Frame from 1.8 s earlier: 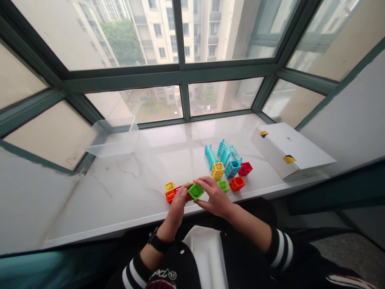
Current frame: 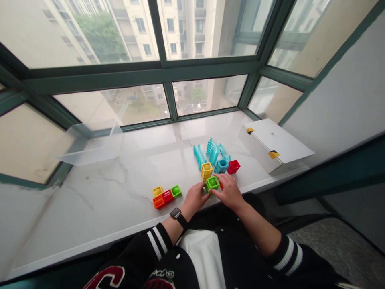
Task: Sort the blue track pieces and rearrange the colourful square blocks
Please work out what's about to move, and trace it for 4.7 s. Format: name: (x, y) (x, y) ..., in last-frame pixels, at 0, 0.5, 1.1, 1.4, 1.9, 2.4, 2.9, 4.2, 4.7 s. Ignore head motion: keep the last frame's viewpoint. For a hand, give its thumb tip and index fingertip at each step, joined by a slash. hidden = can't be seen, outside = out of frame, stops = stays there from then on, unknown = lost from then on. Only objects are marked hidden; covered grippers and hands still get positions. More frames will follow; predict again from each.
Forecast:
yellow square block: (158, 191) (158, 191) (158, 191) (158, 191) (158, 191) (158, 191) (158, 191) (168, 190) (167, 191)
left hand: (210, 194)/(209, 186) (210, 194)/(209, 186) (211, 193)/(209, 186) (210, 194)/(209, 186) (209, 196)/(208, 186) (172, 186)/(172, 179) (157, 200)/(155, 191) (165, 195)/(170, 191) (165, 195)/(169, 188)
right hand: (211, 188)/(213, 175) (210, 187)/(214, 176) (210, 187)/(214, 176) (210, 188)/(214, 176) (210, 188)/(213, 176) (211, 188)/(214, 176) (214, 186)/(217, 169) (179, 214)/(175, 202) (181, 212)/(177, 200)

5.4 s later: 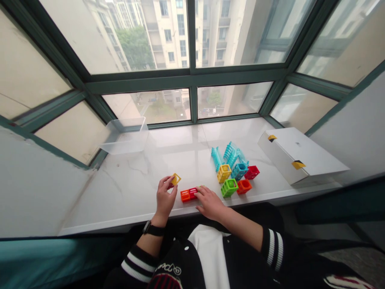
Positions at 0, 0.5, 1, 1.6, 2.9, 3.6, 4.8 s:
yellow square block: (176, 180) (192, 182) (198, 185) (202, 186) (241, 164) (227, 165) (226, 165)
left hand: (177, 184)/(174, 176) (189, 187)/(188, 180) (195, 190)/(192, 180) (200, 195)/(197, 182) (223, 175)/(221, 162) (223, 174)/(220, 162) (224, 174)/(223, 165)
right hand: (197, 207)/(193, 195) (197, 196)/(196, 182) (203, 191)/(200, 181) (205, 190)/(203, 178) (242, 171)/(242, 157) (230, 169)/(227, 158) (229, 172)/(226, 159)

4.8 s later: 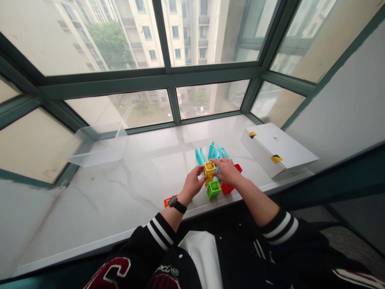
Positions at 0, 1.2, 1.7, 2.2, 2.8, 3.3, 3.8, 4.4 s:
left hand: (208, 177)/(206, 168) (173, 206)/(172, 194) (176, 206)/(175, 195) (175, 205)/(177, 197) (175, 204)/(177, 195) (173, 202)/(175, 192) (172, 202)/(169, 188) (172, 202)/(172, 194)
right hand: (213, 174)/(209, 161) (213, 184)/(207, 177) (186, 204)/(182, 190) (192, 201)/(182, 191) (193, 204)/(185, 192) (189, 201)/(183, 185) (192, 203)/(186, 187) (185, 205)/(187, 183)

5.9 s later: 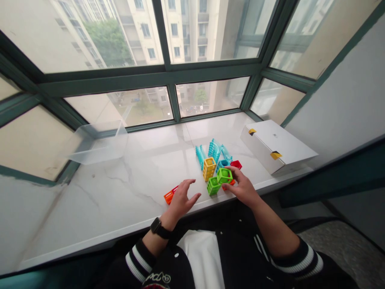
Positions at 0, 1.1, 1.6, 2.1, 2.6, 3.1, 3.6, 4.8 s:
green square block: (224, 177) (216, 180) stops
red square block: (176, 190) (176, 190) (176, 190) (176, 190) (176, 190) (177, 192) (181, 193) (190, 191)
left hand: (198, 193)/(196, 181) (214, 191)/(213, 182) (214, 191)/(213, 182) (200, 189)/(197, 178) (166, 197)/(165, 191) (172, 201)/(167, 191) (175, 202)/(173, 191) (177, 196)/(176, 189)
right hand: (223, 184)/(225, 169) (218, 185)/(215, 168) (219, 186)/(214, 168) (219, 186)/(214, 166) (219, 185)/(214, 166) (220, 187)/(215, 167) (195, 200)/(188, 184) (189, 202)/(194, 179)

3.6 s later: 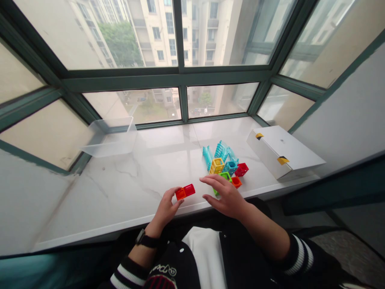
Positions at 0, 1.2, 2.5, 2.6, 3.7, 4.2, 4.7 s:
red square block: (189, 190) (202, 187) (192, 187) (192, 188) (203, 188) (242, 165) (255, 164)
orange square block: (180, 193) (180, 190) hidden hidden (178, 186) (180, 188) (184, 188)
left hand: (182, 198)/(180, 188) (183, 194)/(182, 187) (194, 193)/(192, 183) (194, 194)/(192, 184) (199, 198)/(194, 185) (182, 192)/(182, 183) (182, 193)/(184, 186)
right hand: (205, 196)/(200, 180) (200, 198)/(204, 176) (200, 197)/(199, 176) (200, 197)/(199, 177) (199, 200)/(203, 172) (236, 173)/(245, 155) (249, 170)/(257, 157)

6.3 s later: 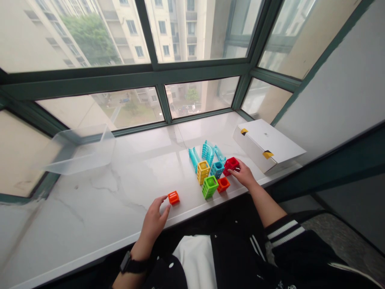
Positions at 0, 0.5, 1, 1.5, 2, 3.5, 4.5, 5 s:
orange square block: (173, 197) (173, 197) (173, 197) (173, 197) (173, 197) (178, 198) (185, 209) (185, 206)
left hand: (169, 204)/(168, 197) (168, 205)/(168, 198) (168, 206)/(167, 198) (168, 206)/(167, 198) (169, 206)/(167, 196) (172, 205)/(172, 192) (182, 224)/(178, 200) (188, 219)/(180, 201)
right hand: (228, 169)/(232, 158) (229, 170)/(231, 158) (229, 170)/(231, 158) (229, 170)/(232, 158) (228, 169)/(233, 158) (234, 179)/(233, 166) (190, 216)/(182, 200) (183, 218)/(176, 192)

